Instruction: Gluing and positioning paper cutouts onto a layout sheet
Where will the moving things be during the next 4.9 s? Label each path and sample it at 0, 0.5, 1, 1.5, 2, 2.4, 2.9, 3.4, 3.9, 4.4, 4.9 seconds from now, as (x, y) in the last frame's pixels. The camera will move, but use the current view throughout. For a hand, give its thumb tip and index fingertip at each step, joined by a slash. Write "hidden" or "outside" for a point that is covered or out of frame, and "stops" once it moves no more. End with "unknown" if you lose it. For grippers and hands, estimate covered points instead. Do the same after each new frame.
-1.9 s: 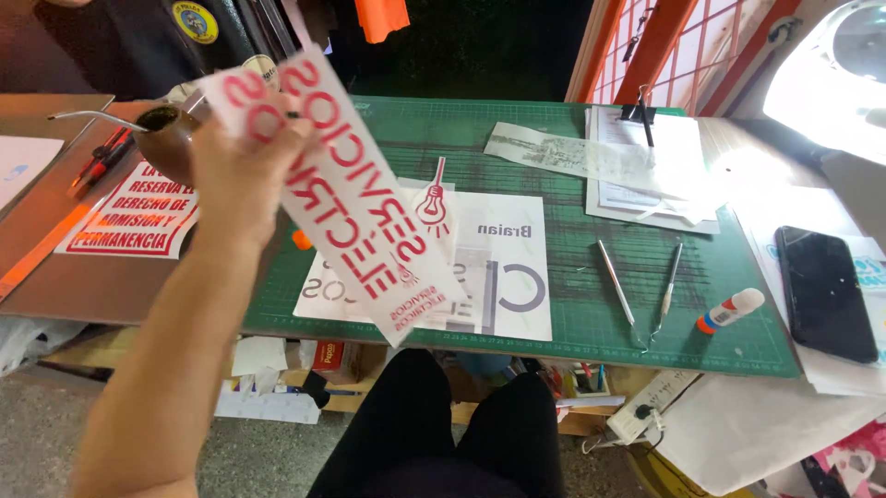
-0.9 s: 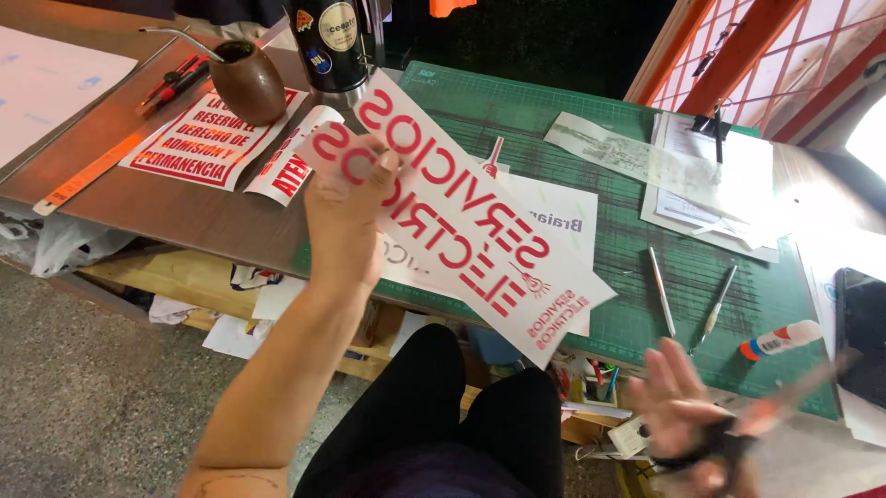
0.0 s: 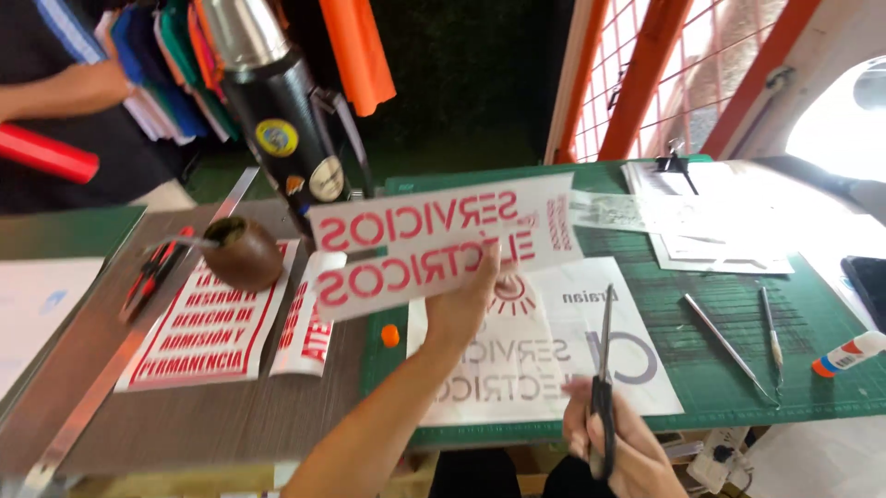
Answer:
large red SERVICIOS ELÉCTRICOS lettering sheet: (429, 245) (446, 258) (468, 276) (467, 276) (469, 278) (490, 268) (503, 275) (518, 290) (523, 294) (558, 302) (593, 337)
black-handled scissors: (602, 387) (577, 380) (586, 369) (584, 377) (586, 379) (632, 397) (635, 405) (645, 427) (640, 431) (663, 432) (686, 460)
left hand: (496, 249)/(500, 275) (508, 269)/(515, 287) (525, 293)/(528, 304) (527, 295)/(531, 301) (529, 298)/(533, 305) (546, 322)/(545, 326) (555, 337)/(557, 340) (555, 353)/(554, 359) (558, 364)/(554, 369) (525, 423)/(497, 412) (613, 304)/(590, 306)
right hand: (592, 416)/(562, 384) (591, 412)/(530, 382) (590, 406)/(537, 372) (584, 413)/(539, 380) (587, 416)/(540, 391) (659, 429)/(585, 419) (665, 439)/(591, 428) (678, 463)/(605, 448) (673, 472)/(613, 472) (690, 479)/(633, 476) outside/(647, 494)

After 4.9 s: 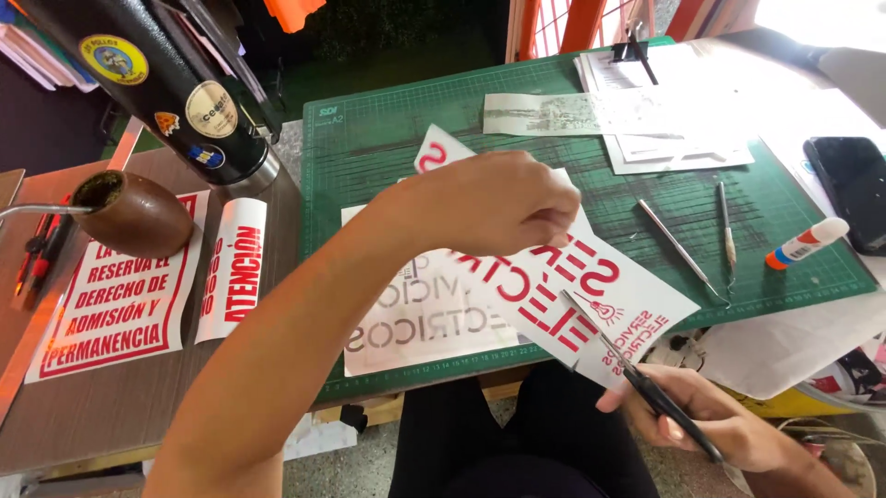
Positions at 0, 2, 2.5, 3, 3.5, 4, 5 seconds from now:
large red SERVICIOS ELÉCTRICOS lettering sheet: (533, 263) (596, 384) (590, 385) (539, 386) (509, 374) (514, 385) (434, 338)
black-handled scissors: (634, 376) hidden hidden (608, 396) (613, 395) (610, 405) (563, 366)
left hand: (550, 224)/(523, 230) (561, 339)/(550, 366) (547, 331)/(538, 354) (517, 315)/(505, 337) (513, 301)/(498, 334) (521, 329)/(522, 344) (480, 286)/(476, 301)

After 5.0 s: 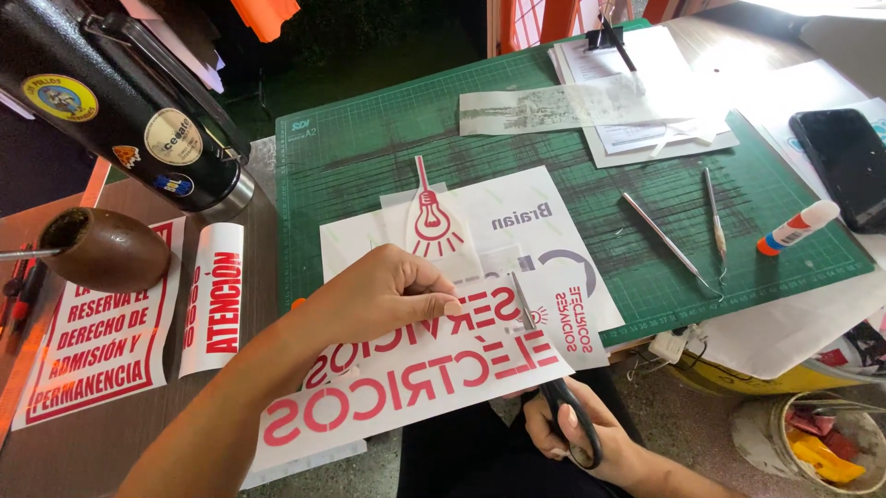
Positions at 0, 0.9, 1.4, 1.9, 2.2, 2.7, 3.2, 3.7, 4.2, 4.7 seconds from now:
large red SERVICIOS ELÉCTRICOS lettering sheet: (415, 362) (371, 232) (336, 189) (378, 237) (439, 292) (439, 305) (442, 308) (440, 314) stops
small red lettering and light bulb cutout: (568, 321) (538, 315) (498, 100) (458, 133) stops
black-handled scissors: (551, 380) (617, 359) (602, 121) (532, 108) (558, 193) (546, 220) (526, 234) (518, 241) stops
left hand: (459, 305)/(458, 318) (326, 193)/(350, 187) (279, 181)/(272, 174) (342, 197)/(343, 180) (423, 252)/(422, 239) (399, 339)/(387, 323) (461, 395)/(426, 332) (460, 392)/(422, 340) (459, 390)/(417, 336) (455, 397)/(432, 329)
right hand: (567, 412)/(515, 417) (574, 352)/(577, 339) (550, 143)/(551, 122) (503, 112)/(506, 118) (522, 237)/(552, 225) (523, 258)/(538, 249) (518, 270)/(546, 266) (510, 275)/(544, 266) (508, 275)/(545, 266) (513, 272)/(550, 262)

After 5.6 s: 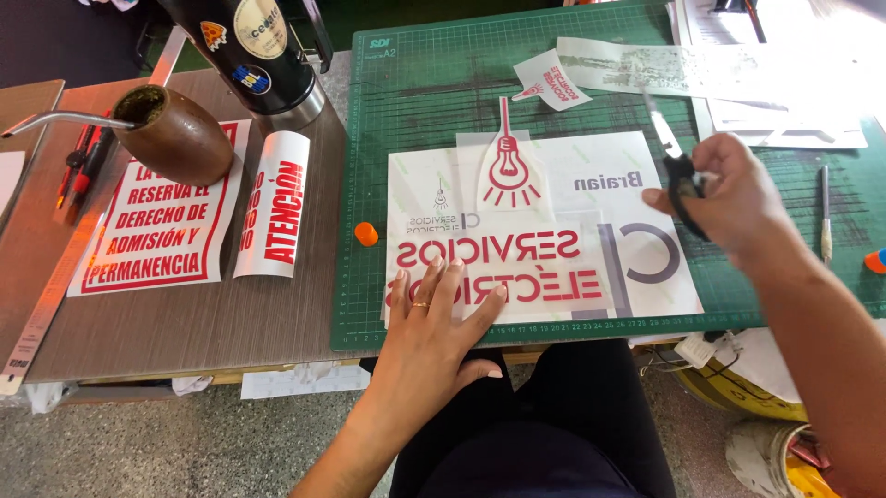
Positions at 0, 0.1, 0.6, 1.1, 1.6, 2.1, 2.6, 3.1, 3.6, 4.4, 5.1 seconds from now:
large red SERVICIOS ELÉCTRICOS lettering sheet: (496, 270) (496, 271) (495, 273) (495, 272) (496, 270) (496, 271) (483, 210) (508, 107) (519, 128) (562, 323) (515, 391)
black-handled scissors: (674, 159) (668, 163) (656, 182) stops
glue stick: (876, 261) (876, 261) (876, 261) (876, 261) (876, 261) (876, 261) outside outside (827, 272) (713, 271) (440, 213)
left hand: (497, 374)/(500, 293) (496, 375)/(500, 295) (495, 374)/(500, 297) (493, 372)/(496, 297) (492, 368)/(497, 295) (483, 322)/(477, 288) (433, 257)/(442, 261) (483, 145)/(483, 130) (455, 138)/(474, 126) (548, 394)/(565, 400) (505, 397)/(490, 407)
right hand: (654, 197)/(690, 170) (651, 204)/(707, 188) (661, 209)/(699, 196) (589, 224)/(579, 212) (560, 244)/(564, 225) outside (856, 260)/outside (884, 260)/(877, 251) (816, 308)/(823, 268) (655, 317)/(657, 299) (420, 225)/(430, 211)

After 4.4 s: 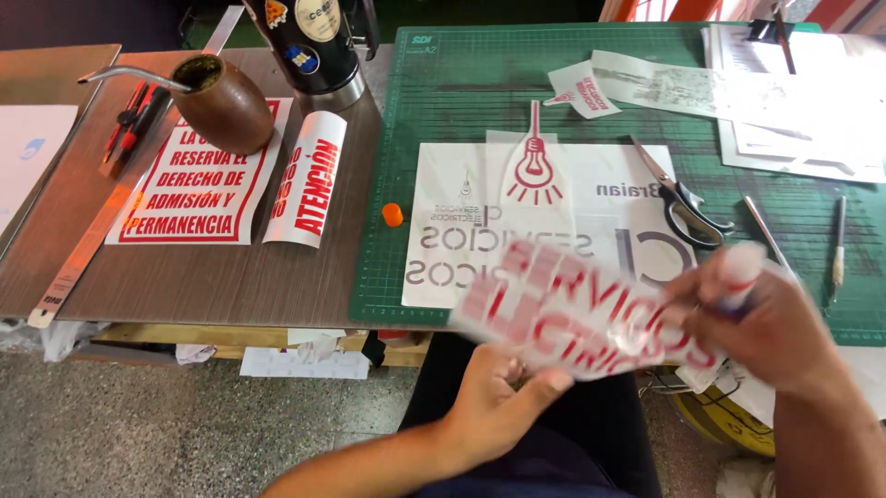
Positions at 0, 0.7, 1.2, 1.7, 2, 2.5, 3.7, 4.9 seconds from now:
large red SERVICIOS ELÉCTRICOS lettering sheet: (581, 315) (528, 377) (502, 361) (502, 359) (505, 361) (533, 373) stops
glue stick: (734, 281) (465, 200) (444, 213) (435, 217) (425, 250) (592, 241) (564, 262) (469, 252)
left hand: (566, 374)/(579, 385) (517, 381)/(502, 389) (523, 368)/(502, 378) (519, 369)/(503, 372) (519, 362)/(523, 343) (538, 373)/(555, 337) (540, 364)/(553, 341) (547, 374)/(561, 341)
right hand: (671, 321)/(675, 303) (454, 207)/(463, 196) (446, 228)/(445, 214) (444, 224)/(433, 217) (430, 264)/(429, 258) (598, 252)/(587, 238) (566, 273)/(553, 258) (472, 259)/(468, 252)

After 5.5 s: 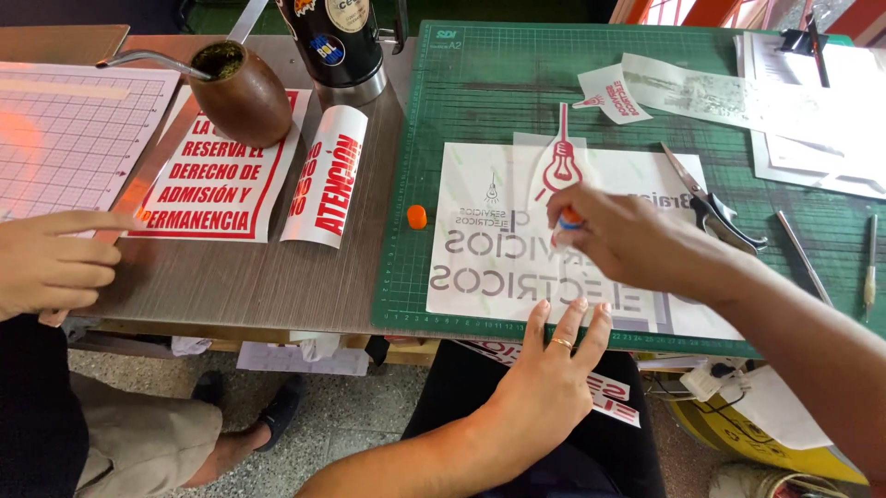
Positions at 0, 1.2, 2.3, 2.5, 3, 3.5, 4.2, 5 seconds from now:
large red SERVICIOS ELÉCTRICOS lettering sheet: (568, 378) (568, 383) (568, 382) (564, 381) (569, 381) (629, 406) (624, 355) (719, 304)
black-handled scissors: (706, 201) (706, 201) (706, 201) (706, 201) (706, 201) (706, 201) (727, 202) (841, 178)
glue stick: (568, 224) (633, 235) (519, 218) (463, 216) (508, 230) (754, 188) (745, 233) (878, 187)
left hand: (578, 387)/(570, 384) (575, 380)/(580, 360) (573, 373)/(603, 321) (574, 373)/(601, 323) (580, 375)/(590, 343) (594, 406)/(597, 419) (590, 347)/(596, 318) (673, 273)/(732, 200)
right hand: (561, 234)/(558, 225) (629, 243)/(617, 238) (514, 228)/(509, 220) (455, 224)/(454, 216) (501, 241)/(502, 236) (757, 210)/(762, 168) (740, 247)/(755, 260) outside/(884, 163)

